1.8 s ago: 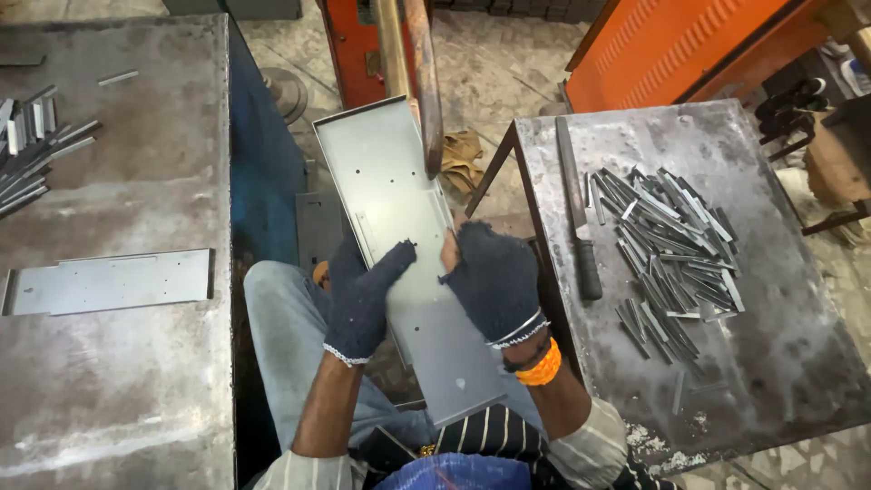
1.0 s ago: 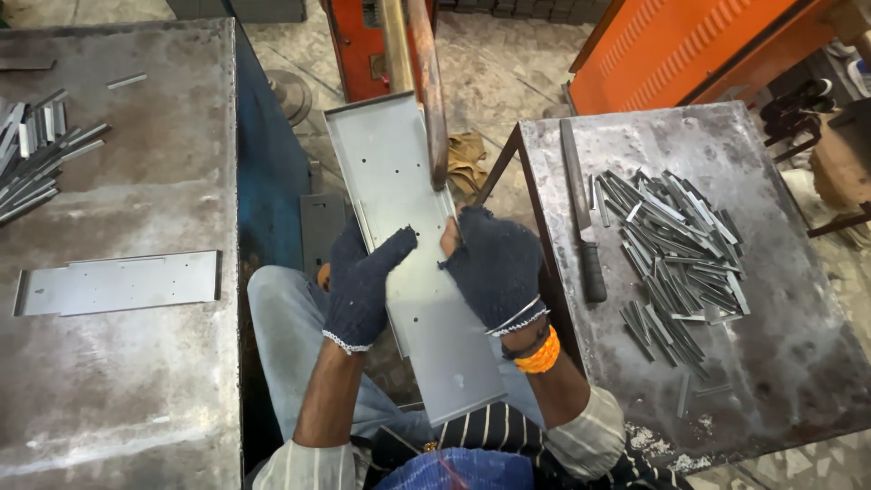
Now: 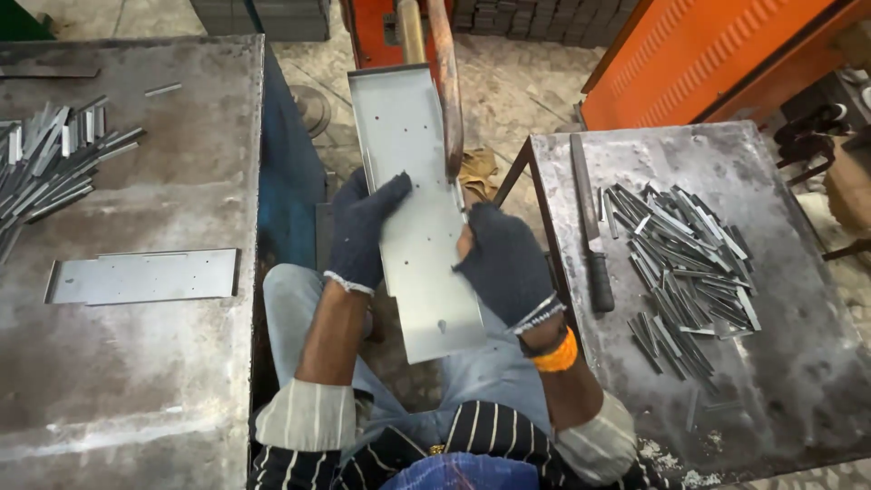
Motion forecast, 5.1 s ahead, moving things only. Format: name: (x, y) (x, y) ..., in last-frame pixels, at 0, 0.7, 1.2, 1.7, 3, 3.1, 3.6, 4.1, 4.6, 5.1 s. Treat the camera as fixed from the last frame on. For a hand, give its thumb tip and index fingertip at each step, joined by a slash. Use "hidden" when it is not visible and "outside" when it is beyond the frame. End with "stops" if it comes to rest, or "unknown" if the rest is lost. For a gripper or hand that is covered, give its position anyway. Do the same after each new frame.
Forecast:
grey flanged metal plate: (415, 211) (422, 195) (419, 237) (360, 262) outside stops
grey flanged metal plate: (143, 276) (143, 276) (143, 276) (143, 276) (143, 276) (143, 276) (176, 283) (206, 298) (236, 371) (288, 293)
small flat metal piece: hidden hidden hidden hidden (267, 406) (273, 397) (333, 339) (364, 329) (347, 344) (389, 296)
left hand: (402, 184)/(404, 171) (412, 200)/(402, 155) (408, 237)/(397, 199) (351, 273)/(343, 235) (189, 458)/(143, 473) (224, 401)/(178, 402) (281, 280)/(250, 267) (256, 279)/(206, 260) (262, 361)/(218, 343) (278, 286)/(263, 270)
right hand: (462, 240)/(472, 237) (465, 241)/(476, 233) (466, 270)/(475, 268) (406, 282)/(426, 287) (275, 419)/(300, 406) (284, 407)/(305, 392) (338, 348)/(359, 344) (364, 338)/(385, 337) (350, 352)/(373, 352) (390, 305)/(405, 309)

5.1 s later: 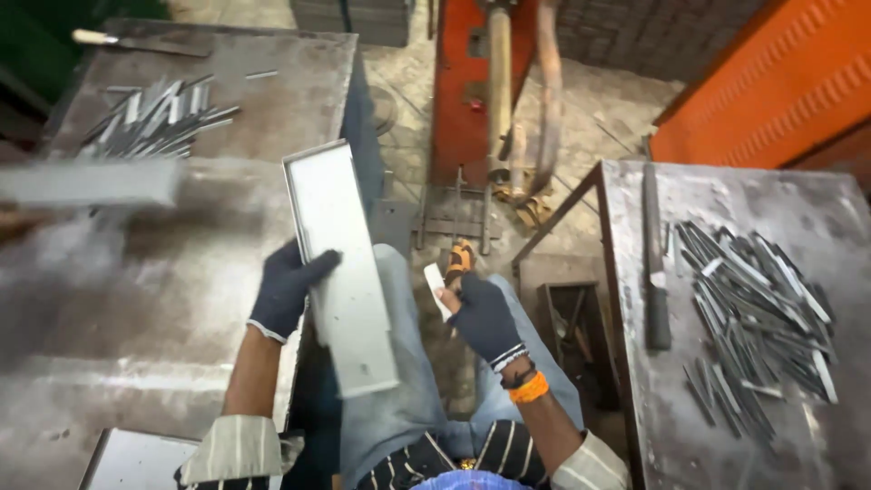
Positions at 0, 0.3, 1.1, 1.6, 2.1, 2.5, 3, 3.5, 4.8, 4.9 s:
grey flanged metal plate: (340, 267) (451, 310) (502, 312) (523, 305) (491, 301) (490, 300) (497, 302) (483, 261) (498, 264) (500, 260)
small flat metal piece: (437, 286) (550, 286) (558, 285) (563, 284) (518, 290) hidden hidden hidden hidden hidden
thin metal strip: hidden hidden hidden hidden hidden (497, 290) (535, 276) (526, 228) (538, 224) (539, 219)
left hand: (336, 256)/(324, 240) (445, 273)/(451, 266) (498, 281)/(499, 273) (509, 286)/(512, 281) (485, 293)/(489, 282) (490, 294)/(492, 286) (491, 296)/(491, 282) (484, 259)/(477, 238) (497, 235)/(497, 215) (496, 236)/(495, 217)
right hand: (437, 294)/(449, 301) (552, 295)/(549, 300) (701, 378)/(717, 388) (573, 298)/(591, 300) (528, 294)/(531, 289) (507, 307)/(511, 296) (535, 301)/(543, 288) (523, 265)/(533, 270) (526, 247)/(541, 249) (534, 240)/(549, 244)

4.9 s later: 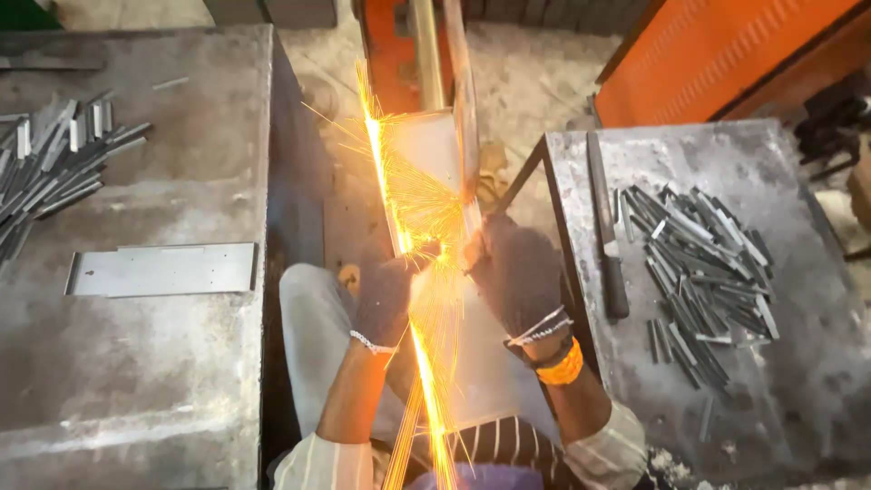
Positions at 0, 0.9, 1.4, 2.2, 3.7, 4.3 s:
grey flanged metal plate: (442, 267) (427, 194) (426, 204) (407, 254) outside outside
grey flanged metal plate: (162, 269) (162, 269) (162, 269) (162, 269) (162, 269) (195, 276)
small flat metal piece: hidden hidden hidden hidden (258, 411) (326, 349)
thin metal strip: (475, 219) (472, 181) (470, 201) hidden outside outside
left hand: (433, 244)/(430, 224) (420, 208)/(397, 152) (411, 212)/(399, 163) (388, 261)/(377, 217) (215, 451)/(165, 457) (304, 291)/(276, 278)
right hand: (473, 241)/(488, 244) (473, 225)/(485, 229) (471, 243)/(478, 229) (443, 288)/(464, 298) (265, 427)/(292, 412) (330, 364)/(352, 360)

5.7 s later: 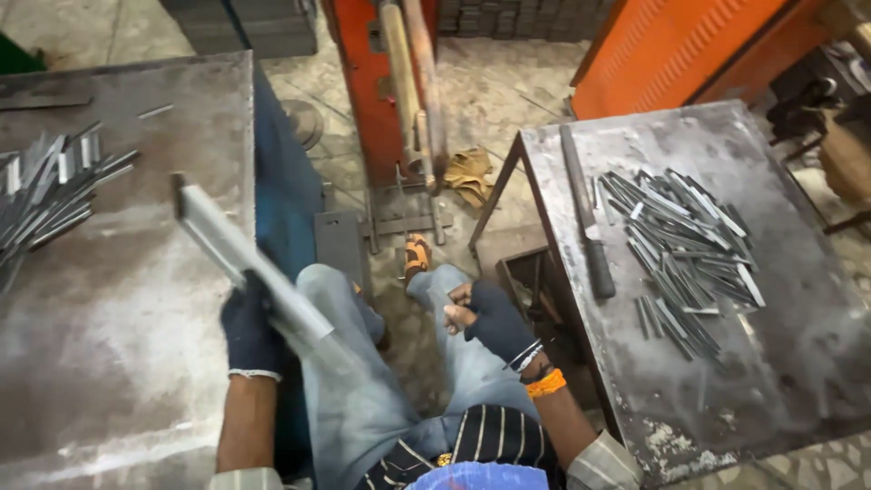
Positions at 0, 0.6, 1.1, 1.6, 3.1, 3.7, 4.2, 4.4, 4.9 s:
grey flanged metal plate: (269, 283) (490, 285) (484, 283) (436, 285) (422, 256) (422, 247) (431, 237) stops
small flat metal piece: (450, 321) (530, 283) (591, 253) (452, 297) hidden hidden hidden hidden hidden
thin metal strip: hidden hidden hidden (443, 276) (461, 220) (454, 202) (464, 191) stops
left hand: (251, 280)/(265, 280) (453, 263)/(453, 253) (451, 278)/(448, 265) (423, 290)/(427, 285) (422, 260)/(409, 241) (415, 244)/(409, 226) (421, 224)/(416, 206) stops
right hand: (450, 309)/(450, 308) (635, 306)/(651, 314) (593, 267)/(602, 273) (438, 308)/(455, 286) (459, 251)/(463, 235) (453, 243)/(465, 246) (456, 224)/(471, 226) (456, 224)/(471, 228) (462, 215)/(478, 224)

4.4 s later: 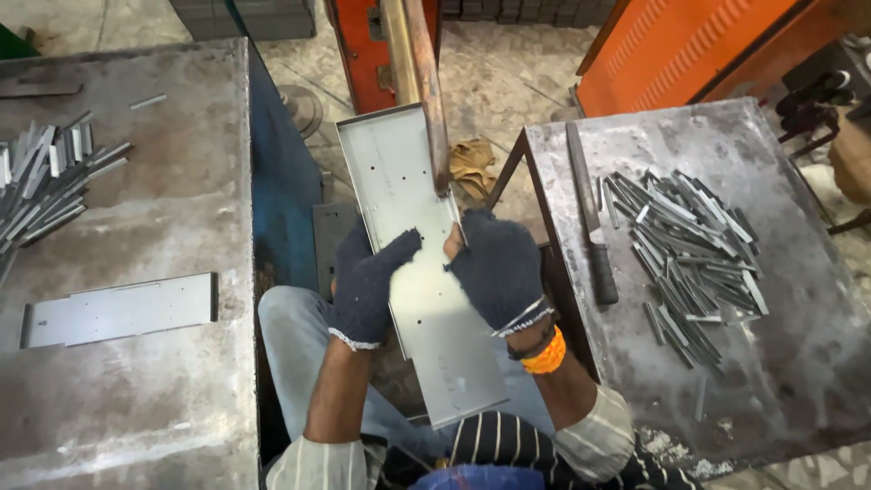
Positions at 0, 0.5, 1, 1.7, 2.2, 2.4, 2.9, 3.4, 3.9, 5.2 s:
grey flanged metal plate: (419, 261) (419, 256) (402, 199) (407, 216) (401, 231) (344, 260) outside outside outside outside
grey flanged metal plate: (118, 309) (118, 309) (118, 309) (118, 309) (118, 309) (118, 309) (118, 309) (118, 309) (137, 315) (265, 320)
small flat metal piece: hidden hidden hidden hidden hidden hidden outside (227, 484) (278, 403) (342, 318)
thin metal strip: (455, 211) (454, 205) (448, 186) (451, 198) (438, 204) (369, 275) (221, 425) outside outside outside
left hand: (413, 238)/(407, 213) (412, 231)/(406, 210) (396, 198)/(384, 151) (398, 215)/(386, 171) (386, 225)/(375, 191) (330, 266)/(314, 230) outside outside (255, 318)/(211, 313) (244, 325)/(232, 306)
right hand: (448, 235)/(464, 240) (454, 226)/(471, 235) (443, 231)/(452, 228) (453, 259)/(463, 251) (445, 267)/(457, 260) (385, 266)/(411, 277) outside (260, 475)/(278, 460) (306, 402)/(315, 399) (356, 333)/(357, 323)

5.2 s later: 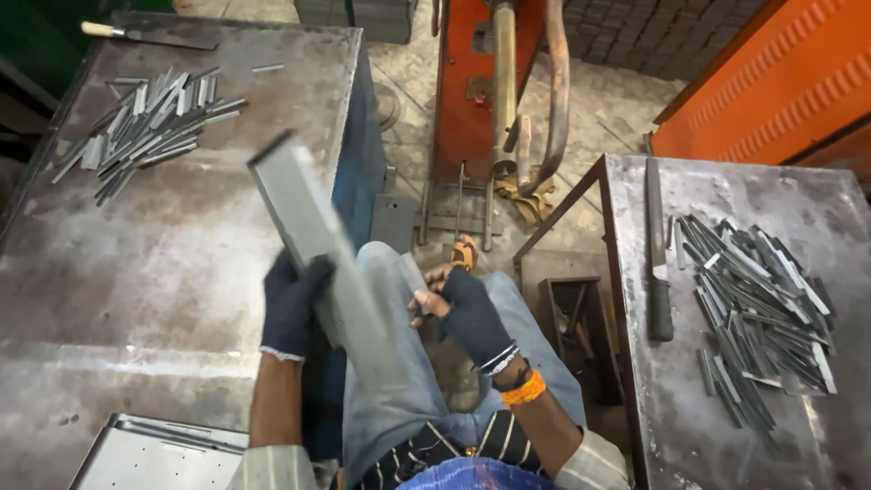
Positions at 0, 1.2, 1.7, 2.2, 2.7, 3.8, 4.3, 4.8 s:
grey flanged metal plate: (331, 265) (471, 285) (570, 306) (586, 298) (582, 298) (615, 282) stops
small flat metal piece: (414, 275) (522, 256) (667, 295) (658, 263) hidden (710, 276) stops
long file with black handle: (657, 249) (657, 249) (657, 249) (671, 222) (678, 218) hidden (653, 207) (676, 247)
left hand: (320, 261)/(311, 243) (464, 269)/(463, 260) (558, 291)/(554, 280) (574, 281)/(568, 268) (568, 279)/(565, 267) (604, 252)/(601, 243) stops
right hand: (420, 293)/(421, 286) (531, 267)/(532, 266) (675, 302)/(676, 306) (662, 265)/(681, 269) (674, 252)/(682, 264) (624, 296)/(632, 285) (628, 291)/(670, 253) (651, 295)/(687, 268)

